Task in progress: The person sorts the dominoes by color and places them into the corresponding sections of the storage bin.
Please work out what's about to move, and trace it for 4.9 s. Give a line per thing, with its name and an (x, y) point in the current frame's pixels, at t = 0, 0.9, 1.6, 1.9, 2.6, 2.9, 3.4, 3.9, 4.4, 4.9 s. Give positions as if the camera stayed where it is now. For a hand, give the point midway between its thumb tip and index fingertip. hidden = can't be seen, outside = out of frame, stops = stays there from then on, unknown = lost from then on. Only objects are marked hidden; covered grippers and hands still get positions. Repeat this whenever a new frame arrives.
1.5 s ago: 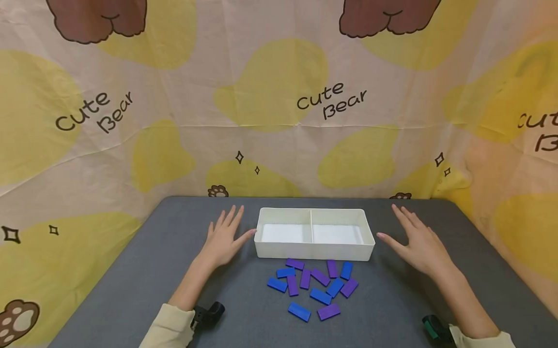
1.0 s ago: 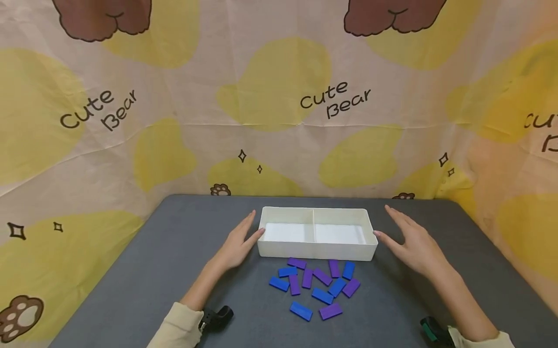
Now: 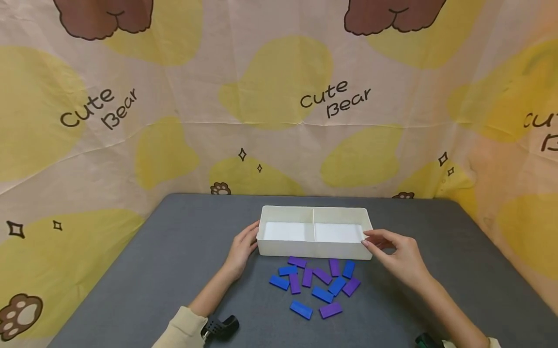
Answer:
blue domino: (349, 270) (349, 270) (349, 269) (349, 268) (350, 268) (348, 268) (344, 264) (339, 259) (333, 253) (324, 242)
right hand: (361, 241) (348, 268) (346, 272) (345, 273) (346, 272) (344, 272) (340, 266) (336, 260) (330, 250) (322, 237)

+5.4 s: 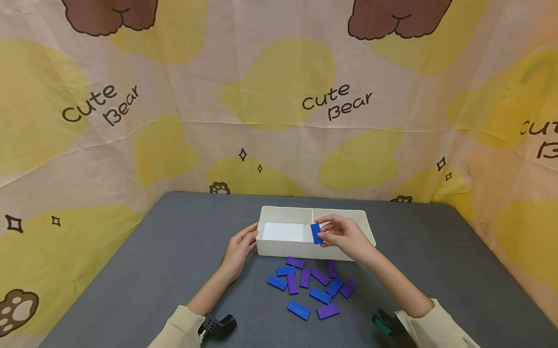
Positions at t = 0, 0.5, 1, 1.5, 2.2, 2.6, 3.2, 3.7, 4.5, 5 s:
blue domino: (316, 234) (308, 225) (298, 217) (289, 215) (282, 217) (277, 217) (270, 220) (265, 223) (266, 228) (266, 230)
right hand: (313, 230) (305, 221) (296, 213) (287, 210) (279, 214) (275, 214) (268, 217) (263, 220) (263, 226) (266, 226)

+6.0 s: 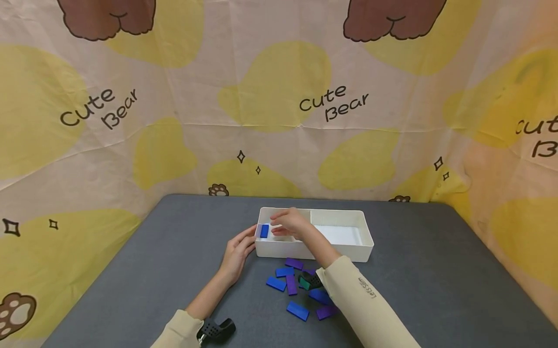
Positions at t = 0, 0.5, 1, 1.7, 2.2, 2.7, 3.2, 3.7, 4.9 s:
right hand: (268, 221) (272, 220) (282, 224) (305, 240) (317, 252) (324, 258) (328, 271) (332, 284) (332, 290)

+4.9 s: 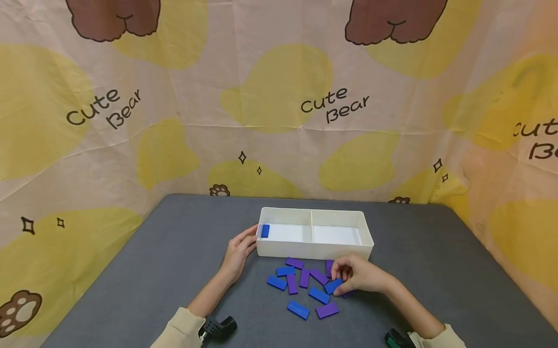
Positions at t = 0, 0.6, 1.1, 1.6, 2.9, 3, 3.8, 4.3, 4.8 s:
blue domino: (334, 286) (332, 283) (332, 278) (333, 279) (324, 261) (322, 258) (311, 235) (304, 226) (298, 223)
right hand: (333, 289) (329, 282) (327, 277) (331, 281) (321, 263) (319, 261) (307, 238) (301, 227) (295, 223)

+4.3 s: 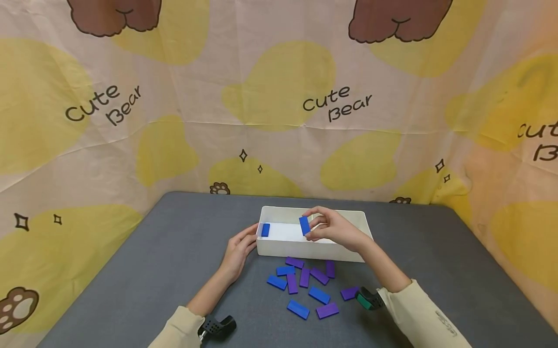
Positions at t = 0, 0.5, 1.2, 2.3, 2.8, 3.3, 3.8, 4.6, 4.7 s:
blue domino: (305, 226) (299, 222) (290, 217) (280, 220) (276, 223) (275, 227) stops
right hand: (302, 227) (295, 223) (287, 218) (275, 221) (272, 225) (272, 229) stops

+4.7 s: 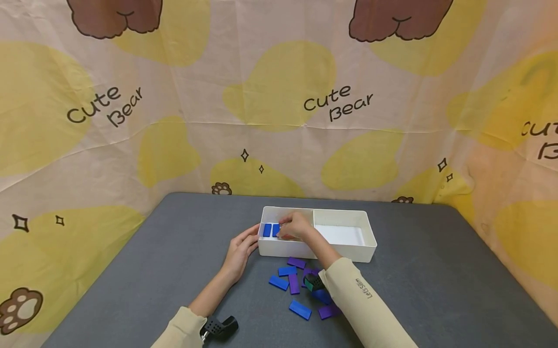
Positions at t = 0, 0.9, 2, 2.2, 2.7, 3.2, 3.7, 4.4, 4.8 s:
right hand: (275, 231) (275, 230) (281, 224) (285, 225) (299, 236) (310, 252) (315, 267) (315, 286) (318, 291)

